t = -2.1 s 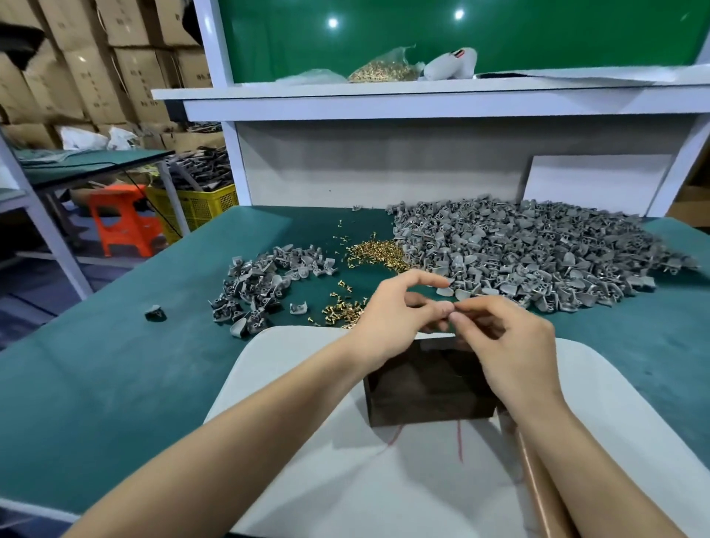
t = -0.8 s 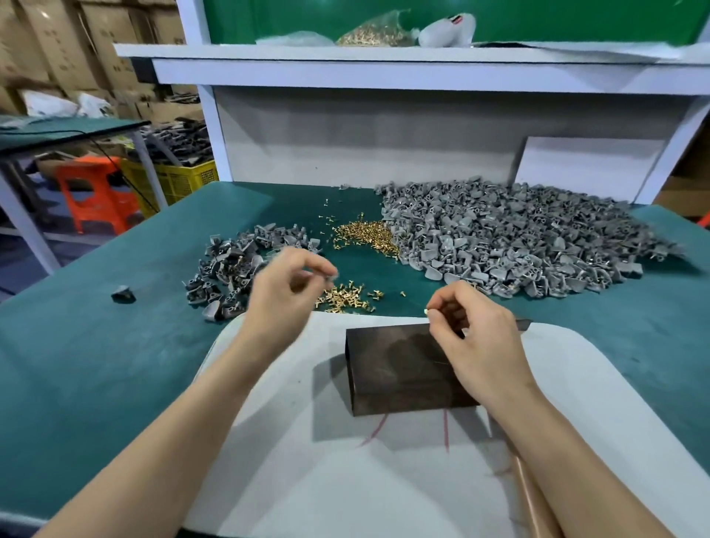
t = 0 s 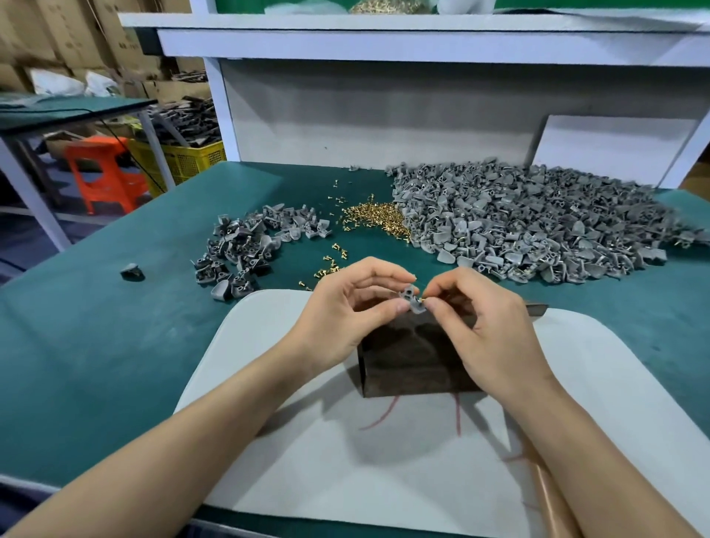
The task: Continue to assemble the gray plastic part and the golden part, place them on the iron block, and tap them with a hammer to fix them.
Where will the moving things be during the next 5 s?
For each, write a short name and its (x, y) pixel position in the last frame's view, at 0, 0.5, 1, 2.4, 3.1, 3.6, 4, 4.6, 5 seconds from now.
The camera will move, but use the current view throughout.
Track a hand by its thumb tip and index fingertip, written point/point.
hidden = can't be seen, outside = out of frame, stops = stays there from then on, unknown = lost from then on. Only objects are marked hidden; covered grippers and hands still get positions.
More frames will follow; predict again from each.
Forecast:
gray plastic clip: (413, 298) (417, 299) (415, 299) (416, 299) (419, 305) (420, 303) (421, 303) (420, 305) (397, 293)
left hand: (408, 309)/(413, 281) (412, 306)/(413, 285) (416, 313)/(413, 287) (418, 313)/(416, 285) (419, 320)/(419, 293) (420, 320)/(419, 292) (419, 320)/(419, 293) (420, 322)/(418, 297) (406, 306)/(399, 280)
right hand: (426, 299)/(424, 298) (425, 299)/(427, 298) (423, 302)/(425, 302) (434, 302)/(426, 307) (427, 312)/(426, 312) (426, 310)/(431, 326) (424, 312)/(432, 321) (422, 311)/(429, 318) (504, 305)/(514, 326)

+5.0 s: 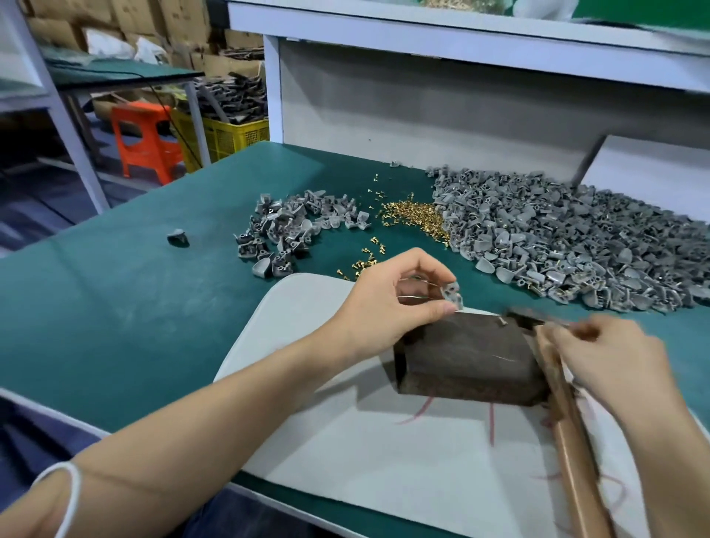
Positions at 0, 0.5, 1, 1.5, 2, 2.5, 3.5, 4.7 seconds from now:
gray plastic clip: (451, 294) (450, 317) (444, 313) (447, 313) (437, 295) (445, 303) (438, 275) (450, 277)
left hand: (453, 309)/(451, 282) (447, 315)/(443, 306) (439, 309)/(434, 303) (441, 308)/(440, 301) (446, 297)/(448, 295) (444, 300)/(445, 301) (440, 291)/(454, 238) (451, 292)/(455, 265)
right hand: (547, 323)/(555, 345) (537, 310)/(523, 304) (449, 302)/(458, 299) (450, 306)/(451, 300) (453, 292)/(460, 279) (456, 295)/(452, 279) (449, 282)/(452, 278) (454, 280)/(456, 281)

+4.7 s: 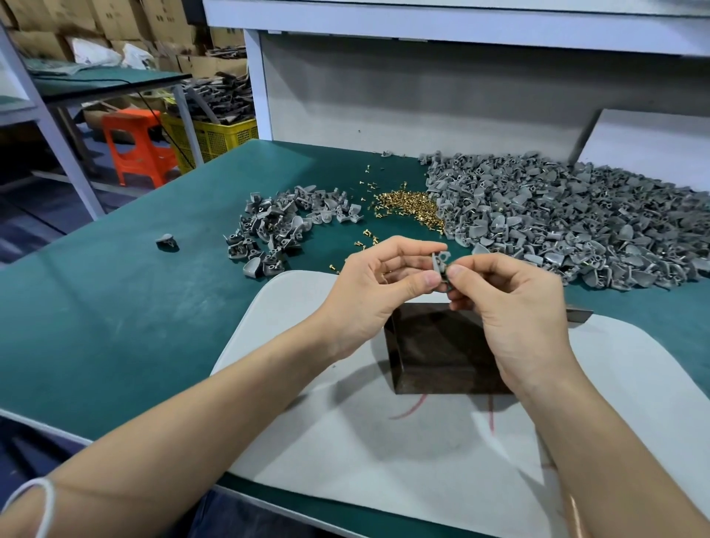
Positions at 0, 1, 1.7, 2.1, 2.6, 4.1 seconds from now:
wooden-handled hammer: (577, 316) (577, 316) (577, 316) (577, 316) (577, 316) (589, 415)
gray plastic clip: (440, 265) (441, 263) (441, 264) (440, 266) (448, 298) (455, 327)
small golden rivet: hidden (448, 267) (448, 268) (447, 270) (452, 290) (457, 322)
left hand: (441, 281)/(445, 253) (438, 278)/(445, 250) (435, 280)/(444, 250) (435, 278)/(444, 254) (443, 301)/(442, 288) (441, 324)/(440, 320)
right hand: (445, 268)/(446, 269) (449, 265)/(446, 273) (449, 269)/(446, 270) (448, 269)/(447, 270) (556, 281)/(561, 297) (485, 281)/(499, 334)

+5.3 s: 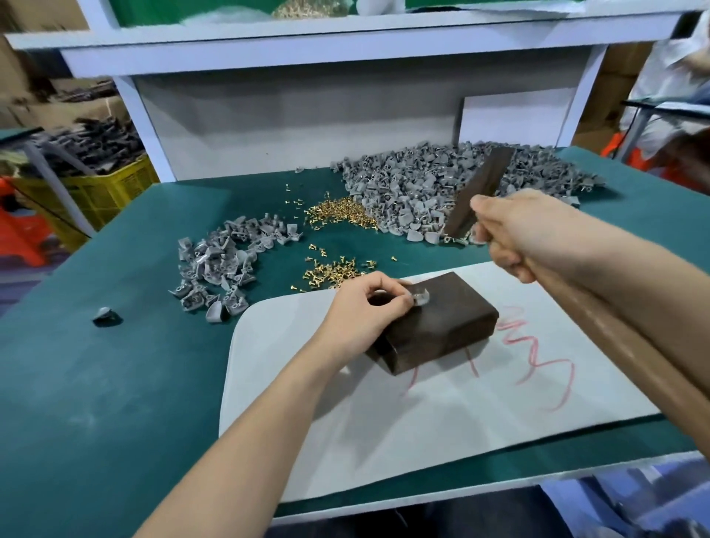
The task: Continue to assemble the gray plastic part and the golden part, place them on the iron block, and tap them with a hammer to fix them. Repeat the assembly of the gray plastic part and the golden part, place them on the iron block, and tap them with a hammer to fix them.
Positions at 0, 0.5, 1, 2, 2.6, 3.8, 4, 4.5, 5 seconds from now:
wooden-handled hammer: (566, 293) (536, 326) (536, 359) (536, 359) (533, 349) (518, 288) (517, 303) (522, 285) (532, 257)
right hand: (468, 196)/(476, 236) (469, 252)/(474, 283) (412, 300)/(409, 301) (419, 291)/(423, 285) (495, 309)/(506, 314) (456, 267)/(479, 270) (445, 277)/(477, 280) (450, 262)/(477, 269) (456, 220)/(489, 231)

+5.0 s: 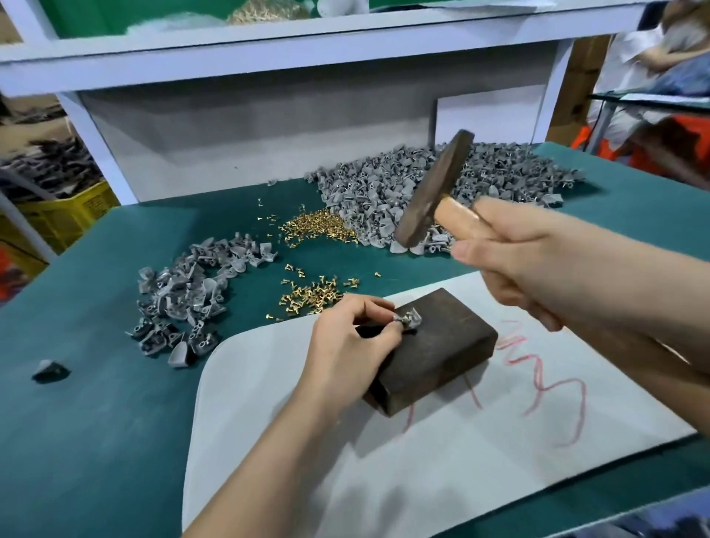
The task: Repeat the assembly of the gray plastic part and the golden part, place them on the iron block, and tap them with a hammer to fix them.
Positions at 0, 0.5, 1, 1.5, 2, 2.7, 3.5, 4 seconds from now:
wooden-handled hammer: (544, 283) (550, 312) (553, 303) (544, 340) (566, 333) (565, 377) stops
gray plastic clip: (409, 319) (414, 317) (408, 320) (395, 264) hidden hidden (247, 313) (247, 313)
gray plastic clip: hidden hidden hidden hidden hidden hidden (378, 273) (414, 294)
left hand: (397, 325)/(395, 329) (402, 322)/(402, 330) (392, 324)/(393, 330) (365, 277)/(370, 279) (373, 270)/(385, 271) (411, 247)/(415, 240) (347, 258)/(382, 245) (381, 302)/(416, 283)
right hand: (446, 237)/(485, 248) (464, 263)/(478, 276) (451, 240)/(468, 253) (456, 270)/(474, 273) (460, 253)/(483, 272) (440, 270)/(446, 268) (431, 291)/(444, 287) (417, 303)/(430, 296)

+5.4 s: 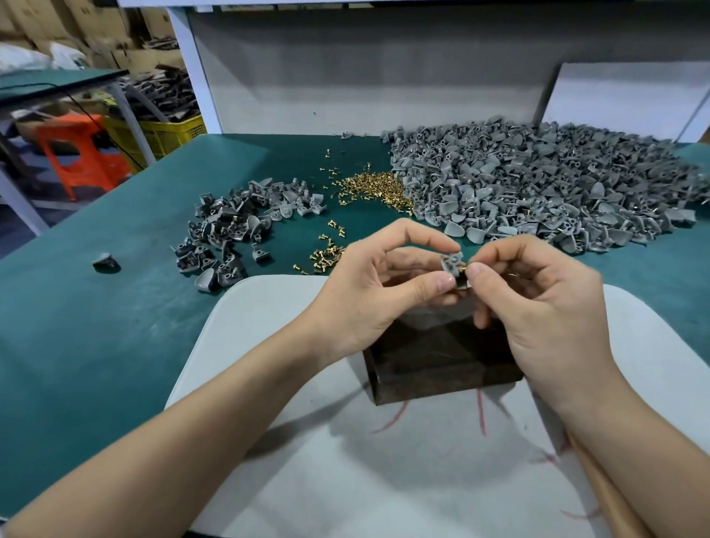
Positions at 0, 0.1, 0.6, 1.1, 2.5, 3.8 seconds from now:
small golden rivet: (463, 266) (462, 267) (460, 270) (459, 278) (461, 281) hidden
left hand: (453, 283)/(455, 256) (451, 284)/(452, 256) (450, 288)/(450, 260) (452, 293)/(451, 266) (446, 283)/(461, 252) (442, 284)/(450, 237)
right hand: (461, 262)/(473, 270) (462, 263)/(471, 270) (455, 268)/(462, 271) (453, 272)/(463, 281) (458, 281)/(458, 288) (465, 279)/(465, 295)

